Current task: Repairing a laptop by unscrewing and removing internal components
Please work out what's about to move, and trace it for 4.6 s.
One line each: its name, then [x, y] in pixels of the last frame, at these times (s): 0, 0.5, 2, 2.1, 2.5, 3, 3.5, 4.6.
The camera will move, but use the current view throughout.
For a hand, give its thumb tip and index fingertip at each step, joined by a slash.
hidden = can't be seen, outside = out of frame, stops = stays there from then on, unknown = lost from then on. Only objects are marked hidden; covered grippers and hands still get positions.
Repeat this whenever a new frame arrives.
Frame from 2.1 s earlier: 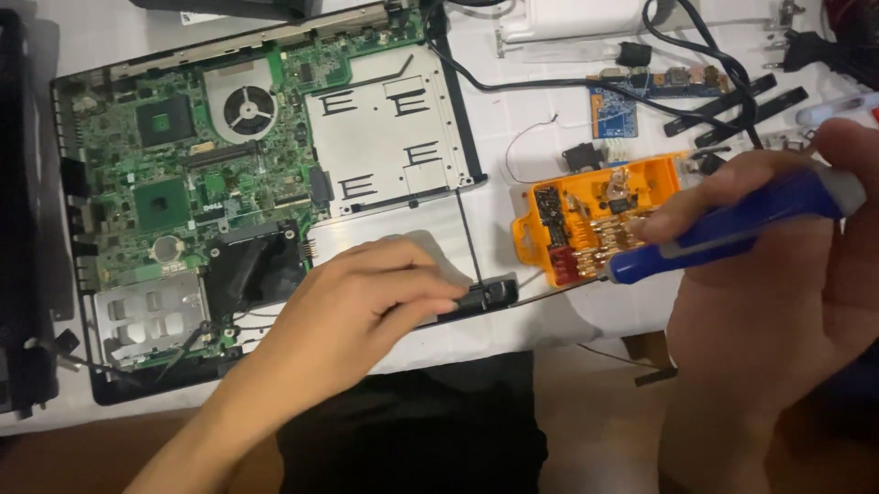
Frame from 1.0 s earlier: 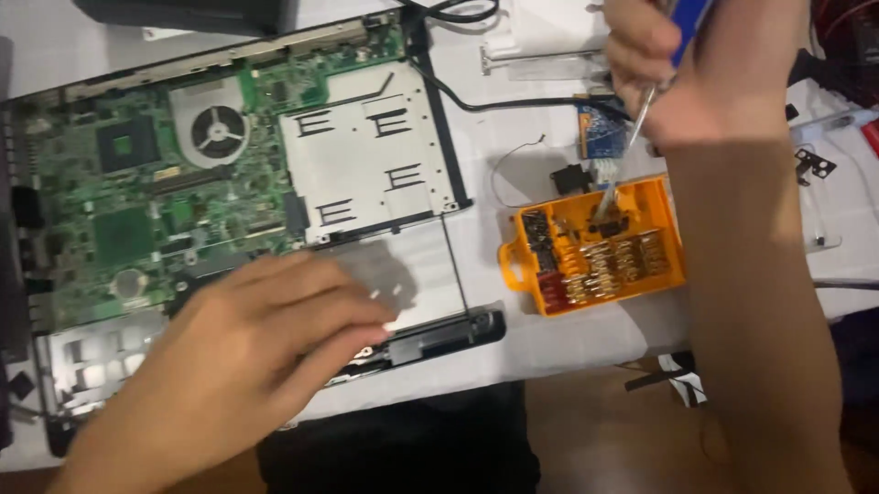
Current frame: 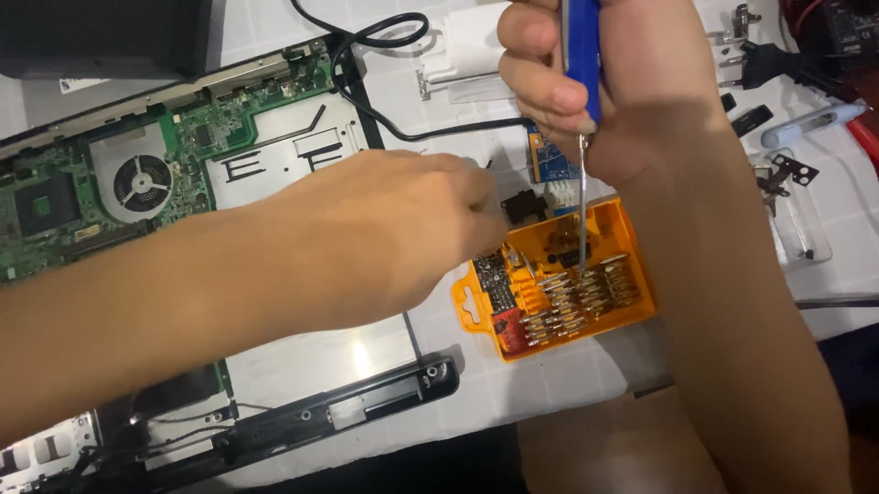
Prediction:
blue and grey screwdriver: [584, 96] [576, 94] [575, 95] [573, 96] [576, 93] [576, 96] [577, 96] [546, 140]
left hand: [407, 245]/[448, 253] [435, 249]/[460, 258] [475, 235]/[456, 265] [464, 225]/[453, 260] [458, 226]/[454, 252] [493, 241]/[470, 273] [489, 232]/[472, 254] [422, 258]/[417, 252]
right hand: outside/[571, 17] outside outside outside outside outside outside [432, 17]/[401, 75]

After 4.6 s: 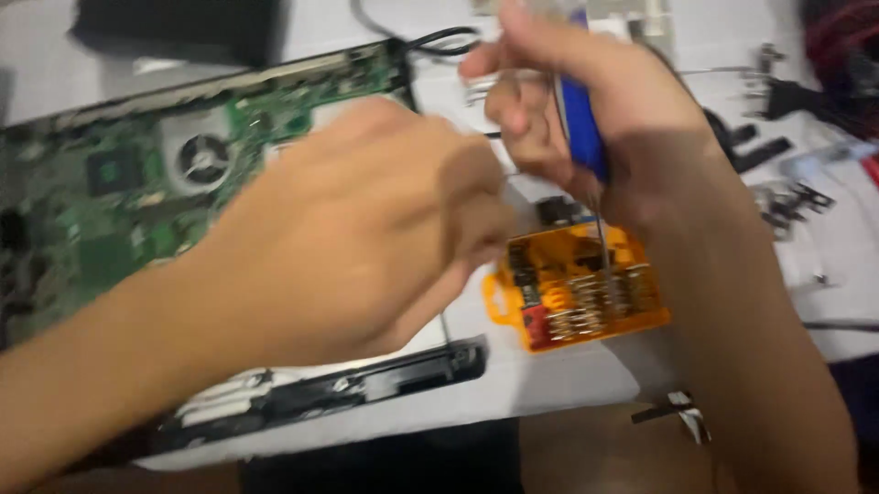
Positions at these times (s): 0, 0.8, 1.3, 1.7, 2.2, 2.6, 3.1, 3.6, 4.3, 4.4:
blue and grey screwdriver: [588, 151] [489, 252] [491, 237] [488, 242] [471, 235] [477, 250] [474, 241] [450, 304] stops
tiny screw: hidden [374, 221] [380, 204] [373, 212] [371, 235] hidden hidden hidden hidden hidden
left hand: [481, 238]/[473, 236] [354, 227]/[352, 230] [366, 212]/[363, 209] [336, 228]/[335, 228] [330, 255]/[324, 264] [324, 365]/[332, 378] [311, 379]/[323, 391] [285, 370]/[276, 403] [341, 373]/[341, 391] [348, 375]/[345, 394]
right hand: [501, 37]/[464, 84] [388, 220]/[353, 207] [391, 201]/[373, 192] [391, 207]/[379, 190] [378, 240]/[372, 217] [383, 225]/[378, 221] [394, 235]/[382, 239] [400, 364]/[412, 351] [406, 361]/[433, 358] [407, 361]/[433, 358]

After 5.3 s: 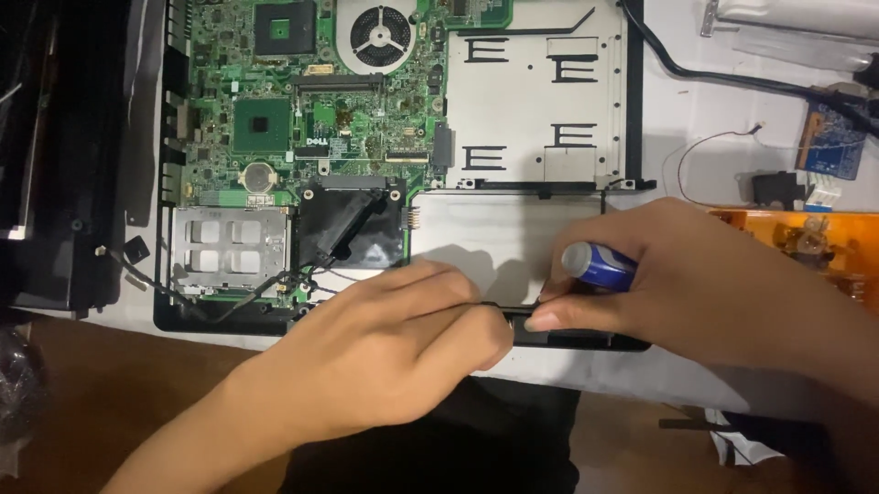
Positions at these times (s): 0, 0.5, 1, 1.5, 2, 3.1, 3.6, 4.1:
blue and grey screwdriver: [610, 269] [612, 259] [635, 210] [480, 199] [492, 205] [572, 425] outside [493, 456]
left hand: [460, 309]/[458, 347] [477, 329]/[475, 326] [583, 354]/[585, 290] [502, 301]/[505, 295] [510, 307]/[496, 301] [525, 399]/[507, 369] [598, 464]/[615, 381] [524, 422]/[505, 402]
right hand: [534, 320]/[574, 320] [534, 306]/[552, 313] outside/[601, 87] [466, 155]/[399, 120] [487, 176]/[413, 146] unknown

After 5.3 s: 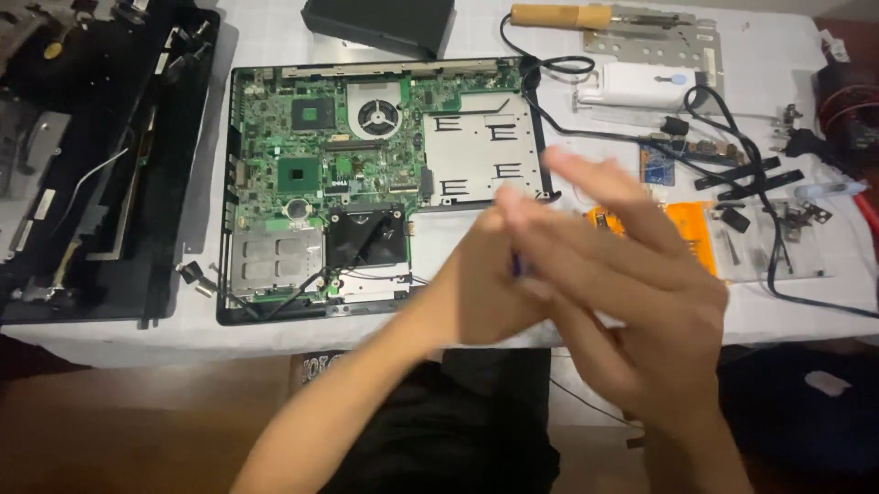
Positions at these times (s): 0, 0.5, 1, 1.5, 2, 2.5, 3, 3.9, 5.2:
blue and grey screwdriver: [519, 263] [541, 267] hidden hidden hidden hidden hidden [524, 143] [487, 270]
left hand: [558, 280]/[559, 283] [581, 309]/[554, 302] [560, 290]/[559, 276] [580, 260]/[564, 258] [583, 264]/[591, 255] [556, 280]/[576, 280] [571, 317]/[606, 269] [553, 180]/[547, 123] [388, 289]/[404, 289]
right hand: [527, 274]/[519, 230] [559, 275]/[532, 238] [522, 268]/[504, 221] [526, 250]/[503, 211] [509, 251]/[504, 216] [551, 227]/[512, 214] [543, 275]/[505, 250] [516, 150]/[471, 111] [474, 296]/[452, 305]

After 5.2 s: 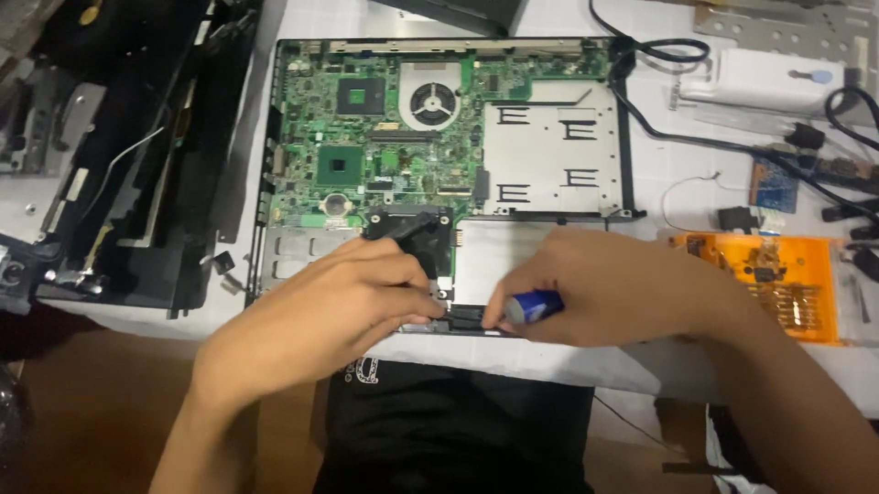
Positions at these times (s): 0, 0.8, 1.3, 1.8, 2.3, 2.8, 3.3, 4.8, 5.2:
blue and grey screwdriver: [538, 305] [582, 248] [458, 228] [494, 188] [499, 185] [495, 198] [500, 193] [405, 281] [387, 288]
black rectangular speaker module: [416, 233] [416, 233] [414, 239] [417, 192] [422, 187] [417, 193] [420, 191] [339, 298] [324, 314]
thin black speaker cable: [298, 333] [298, 333] [339, 301] [332, 239] [278, 244] [341, 243] [351, 224] [279, 210] [279, 210]
left hand: [421, 320]/[439, 319] [314, 292]/[336, 256] [308, 309]/[316, 302] [325, 232]/[307, 216] [276, 237]/[253, 248] [341, 247]/[340, 230] [342, 223]/[338, 224] [264, 292]/[266, 314] [272, 338]/[284, 317]
right hand: [519, 335]/[493, 339] [529, 285]/[496, 278] [419, 249]/[406, 227] [427, 192]/[419, 174] [434, 182]/[426, 166] [430, 197]/[420, 179] [431, 191]/[423, 179] [368, 307]/[362, 285] [367, 307]/[346, 296]

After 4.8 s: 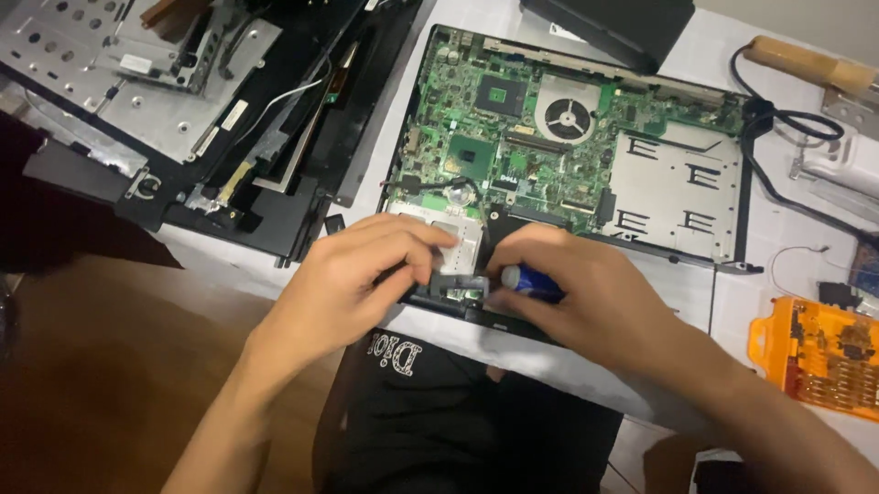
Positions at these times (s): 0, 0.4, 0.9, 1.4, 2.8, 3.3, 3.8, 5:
blue and grey screwdriver: [538, 284] [514, 287] [518, 295] [520, 293] [506, 305] [517, 293] [581, 268] [565, 261]
black rectangular speaker module: [456, 285] [438, 300] [431, 279] [434, 277] [429, 283] [429, 291] [449, 293] [445, 289]
left hand: [411, 264]/[415, 285] [427, 311]/[437, 293] [409, 289]/[432, 264] [414, 286]/[436, 262] [443, 305]/[442, 266] [435, 315]/[438, 285] [429, 298]/[428, 286] [420, 276]/[429, 274]
right hand: [493, 300]/[491, 278] [487, 300]/[471, 285] [489, 296]/[475, 281] [503, 290]/[475, 275] [496, 298]/[466, 290] [484, 296]/[467, 283] [521, 294]/[497, 266] [509, 281]/[494, 257]

